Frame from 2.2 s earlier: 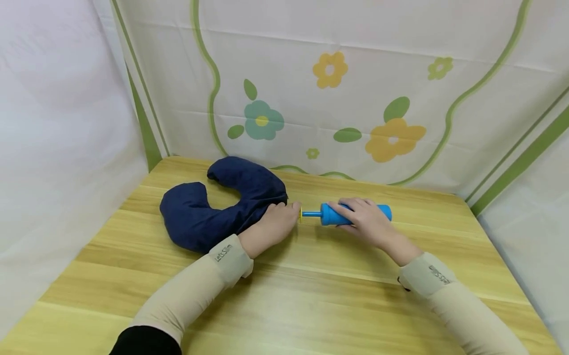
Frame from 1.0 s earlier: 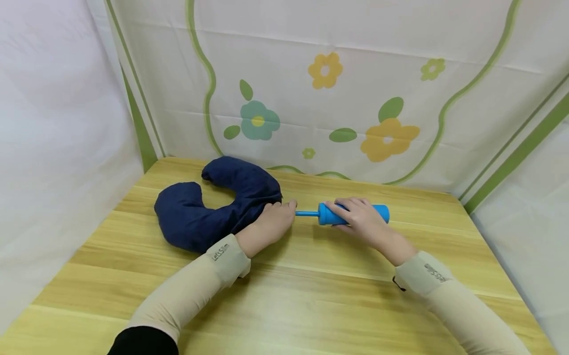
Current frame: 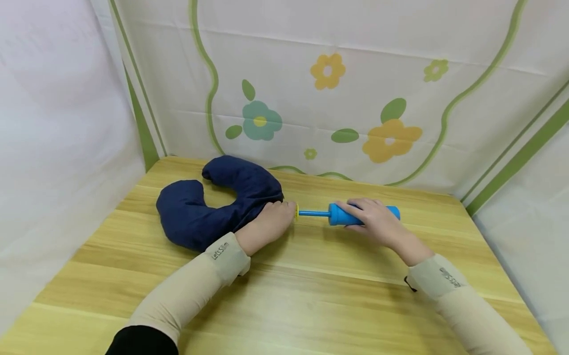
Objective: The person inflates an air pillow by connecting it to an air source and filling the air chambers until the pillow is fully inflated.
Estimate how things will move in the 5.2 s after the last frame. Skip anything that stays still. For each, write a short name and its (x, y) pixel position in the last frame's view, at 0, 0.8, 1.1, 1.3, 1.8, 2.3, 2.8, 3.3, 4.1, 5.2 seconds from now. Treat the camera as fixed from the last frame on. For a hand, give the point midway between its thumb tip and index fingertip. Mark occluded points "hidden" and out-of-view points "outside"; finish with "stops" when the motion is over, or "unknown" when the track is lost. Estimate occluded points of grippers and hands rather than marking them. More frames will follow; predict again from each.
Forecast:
blue hand air pump with yellow nozzle: (340, 214) (344, 219) (324, 218) (312, 219) (324, 219) (353, 220) (333, 217) (309, 211) (352, 211) (312, 213)
right hand: (343, 217) (346, 221) (324, 220) (310, 220) (323, 221) (356, 223) (334, 219) (307, 214) (356, 213) (312, 216)

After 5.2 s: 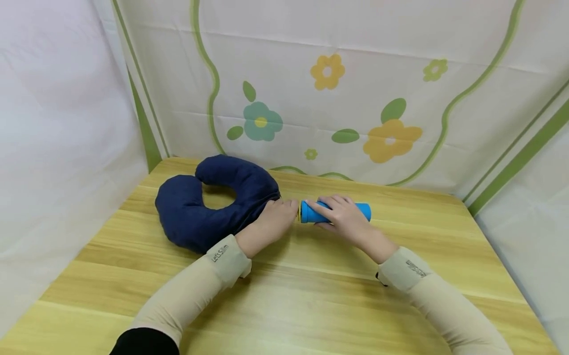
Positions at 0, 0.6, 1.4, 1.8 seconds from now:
blue hand air pump with yellow nozzle: (312, 213) (346, 212) (350, 218) (325, 214)
right hand: (313, 216) (347, 215) (350, 221) (324, 217)

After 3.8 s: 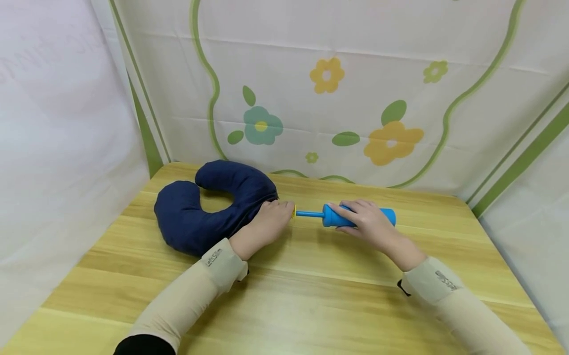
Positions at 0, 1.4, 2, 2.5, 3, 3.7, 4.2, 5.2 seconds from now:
blue hand air pump with yellow nozzle: (334, 216) (345, 217) (323, 218) (312, 216) (340, 217) (341, 215) (311, 213) (354, 218)
right hand: (333, 219) (348, 219) (322, 220) (311, 218) (343, 220) (342, 217) (313, 216) (359, 221)

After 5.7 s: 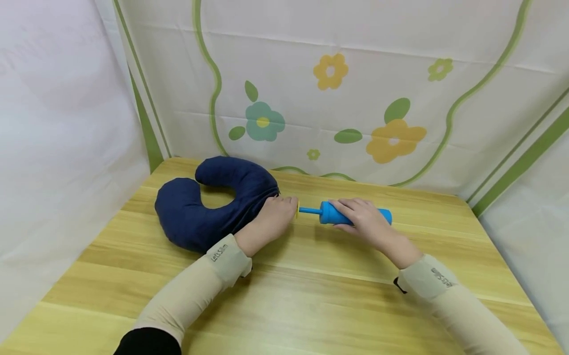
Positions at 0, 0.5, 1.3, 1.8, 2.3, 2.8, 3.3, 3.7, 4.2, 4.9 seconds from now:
blue hand air pump with yellow nozzle: (332, 214) (311, 211) (349, 210) (364, 214) (342, 210) (313, 213) (332, 211) (352, 213) (343, 213) (314, 210)
right hand: (333, 216) (311, 213) (352, 214) (369, 216) (341, 212) (311, 216) (335, 214) (354, 215) (343, 215) (314, 213)

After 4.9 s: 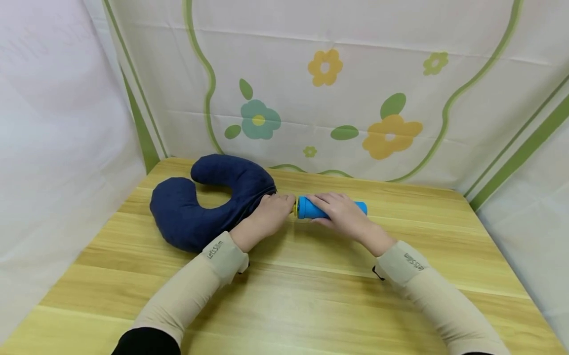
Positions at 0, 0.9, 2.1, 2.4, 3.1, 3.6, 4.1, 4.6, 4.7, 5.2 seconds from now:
blue hand air pump with yellow nozzle: (310, 208) (353, 207) (309, 208) (313, 205) (350, 203) (361, 203) (337, 206) (307, 206) stops
right hand: (311, 211) (358, 209) (309, 210) (314, 208) (355, 204) (366, 205) (338, 208) (307, 209) stops

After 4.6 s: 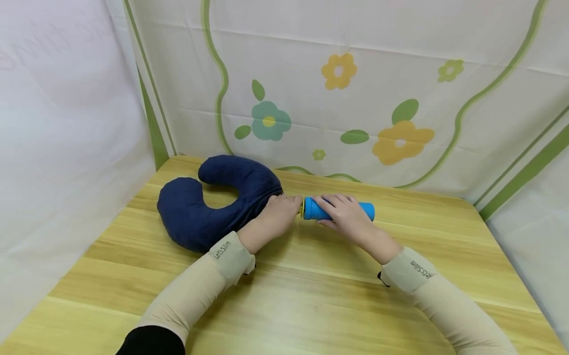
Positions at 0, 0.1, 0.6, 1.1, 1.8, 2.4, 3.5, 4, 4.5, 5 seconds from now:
navy U-shaped inflatable neck pillow: (237, 210) (237, 209) (238, 211) (238, 209) (239, 185) stops
blue hand air pump with yellow nozzle: (316, 209) (316, 209) (319, 208) (321, 211) (322, 213) (330, 214) (334, 211) (334, 210) (339, 207) (341, 212)
left hand: (297, 211) (297, 211) (300, 210) (306, 209) (285, 210) (276, 203) (275, 209) stops
right hand: (315, 212) (316, 211) (319, 210) (314, 212) (314, 218) (324, 218) (328, 219) (327, 220) (332, 219) (336, 221)

